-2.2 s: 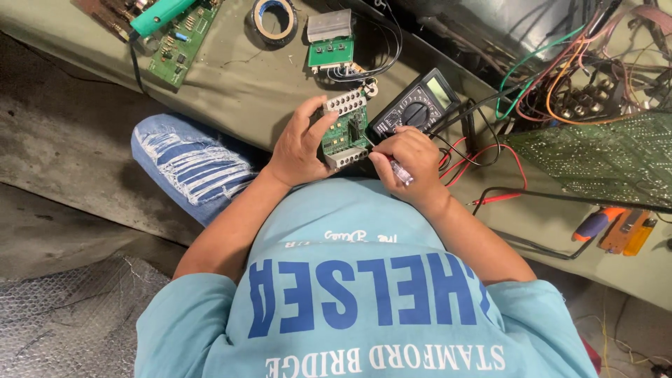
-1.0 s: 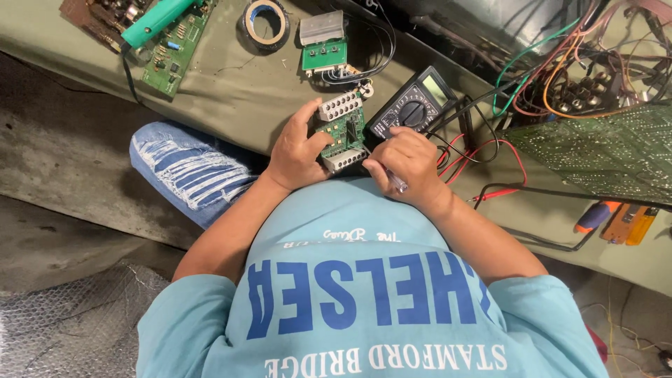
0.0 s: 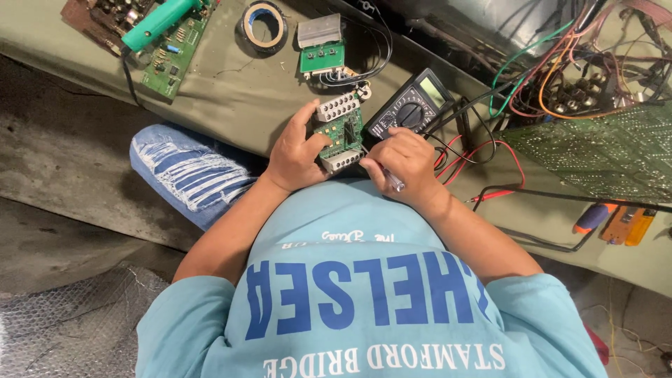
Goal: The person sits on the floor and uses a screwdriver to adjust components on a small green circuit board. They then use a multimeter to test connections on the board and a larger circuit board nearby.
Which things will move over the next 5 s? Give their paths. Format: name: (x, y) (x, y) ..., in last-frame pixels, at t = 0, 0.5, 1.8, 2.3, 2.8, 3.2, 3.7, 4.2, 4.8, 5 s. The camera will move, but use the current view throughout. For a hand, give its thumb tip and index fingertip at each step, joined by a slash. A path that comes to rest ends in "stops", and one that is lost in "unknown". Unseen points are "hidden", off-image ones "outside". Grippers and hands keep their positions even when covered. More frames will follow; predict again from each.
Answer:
screwdriver with clear and red handle: (382, 170) (382, 171) (387, 136) (416, 136) (382, 153) (372, 167) (365, 176) (365, 169) (362, 171) (362, 175)
left hand: (345, 154)/(326, 141) (346, 155)/(326, 141) (347, 159)/(329, 144) (355, 171)/(331, 135) (309, 129)/(305, 109) (315, 126)/(310, 99) (326, 134)/(314, 97) stops
right hand: (362, 161)/(372, 163) (361, 160)/(370, 163) (377, 114)/(378, 141) (420, 115)/(407, 135) (366, 143)/(362, 143) (357, 165)/(367, 174) (345, 176)/(356, 175) (345, 165)/(359, 170) (343, 164)/(355, 170) (343, 168)/(353, 171)

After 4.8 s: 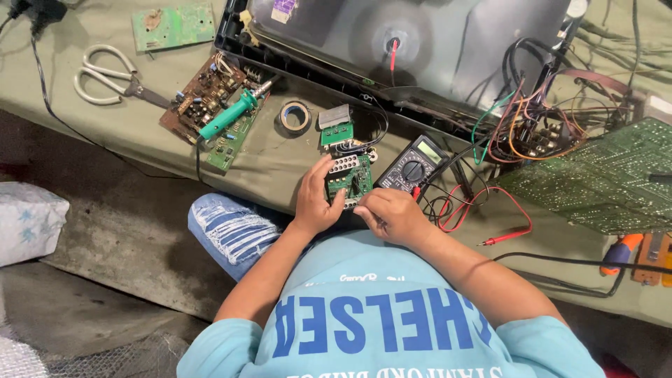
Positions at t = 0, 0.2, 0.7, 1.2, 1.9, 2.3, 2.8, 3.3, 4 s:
screwdriver with clear and red handle: (373, 215) (373, 219) (381, 222) (376, 221) (378, 217) (378, 213) (377, 211) (399, 173) (396, 176)
right hand: (356, 209)/(367, 215) (356, 212)/(365, 217) (358, 214)/(370, 221) (356, 215)/(365, 219) (358, 208)/(367, 215) (358, 205)/(368, 212) (359, 205)/(368, 211) (398, 183)/(401, 180) (385, 175)/(390, 174)

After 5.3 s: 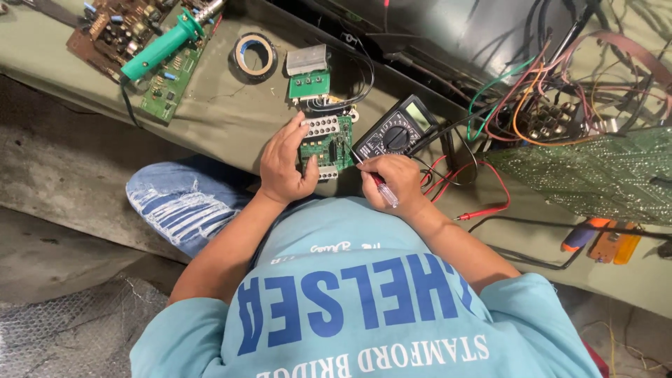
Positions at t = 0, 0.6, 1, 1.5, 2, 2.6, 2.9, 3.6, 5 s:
right hand: (364, 172)/(363, 172) (360, 169)/(361, 169) (363, 168)/(362, 169) (360, 177)/(363, 172) (365, 171)/(367, 177) (364, 167)/(369, 175) (366, 168)/(367, 176) (366, 169)/(369, 177) (353, 162)/(359, 165)

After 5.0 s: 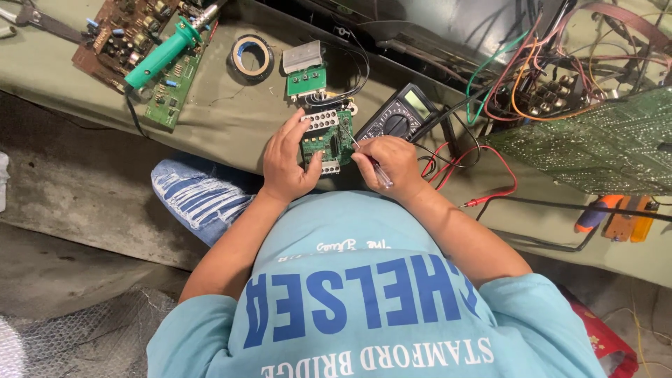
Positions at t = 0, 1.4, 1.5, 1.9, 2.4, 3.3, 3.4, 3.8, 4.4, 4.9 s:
small green circuit board with white terminal blocks: (327, 141) (326, 157) stops
screwdriver with clear and red handle: (371, 161) (369, 126) (355, 124) (345, 123) (340, 122) (324, 127) (323, 129) (321, 133) (331, 135) (373, 100)
left hand: (320, 153)/(310, 121) (322, 140)/(318, 127) (320, 140)/(317, 128) (320, 139)/(317, 127) (320, 140)/(317, 130) (327, 130)/(323, 132) (333, 134)/(319, 133) (330, 130)/(321, 138) (333, 143)/(334, 130) (332, 135)/(321, 122)
right hand: (354, 154)/(360, 157) (343, 126)/(347, 129) (329, 121)/(338, 123) (320, 122)/(342, 122) (313, 123)/(339, 122) (311, 133)/(312, 135) (312, 142)/(310, 128) (320, 139)/(319, 130) (322, 133)/(334, 133) (377, 95)/(373, 93)

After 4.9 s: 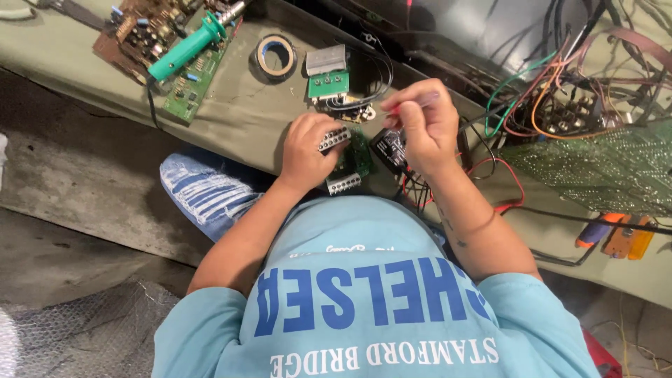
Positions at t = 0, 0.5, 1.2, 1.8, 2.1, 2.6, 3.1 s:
small green circuit board with white terminal blocks: (344, 161) (342, 161) (330, 159) (326, 160) (324, 158) (326, 148) (330, 152)
screwdriver with clear and red handle: (399, 108) (412, 112) (402, 127) (409, 131) (409, 129) (421, 133) (410, 149)
left hand: (350, 139)/(341, 125) (348, 144)/(346, 132) (330, 175)/(308, 131) (333, 185)/(315, 141) (323, 181)/(303, 152) (308, 153)/(317, 134) (312, 132)/(330, 129)
right hand: (405, 104)/(399, 102) (429, 96)/(419, 102) (406, 126)/(411, 120) (425, 124)/(424, 121) (425, 121)/(422, 120) (453, 127)/(440, 119) (411, 150)/(423, 136)

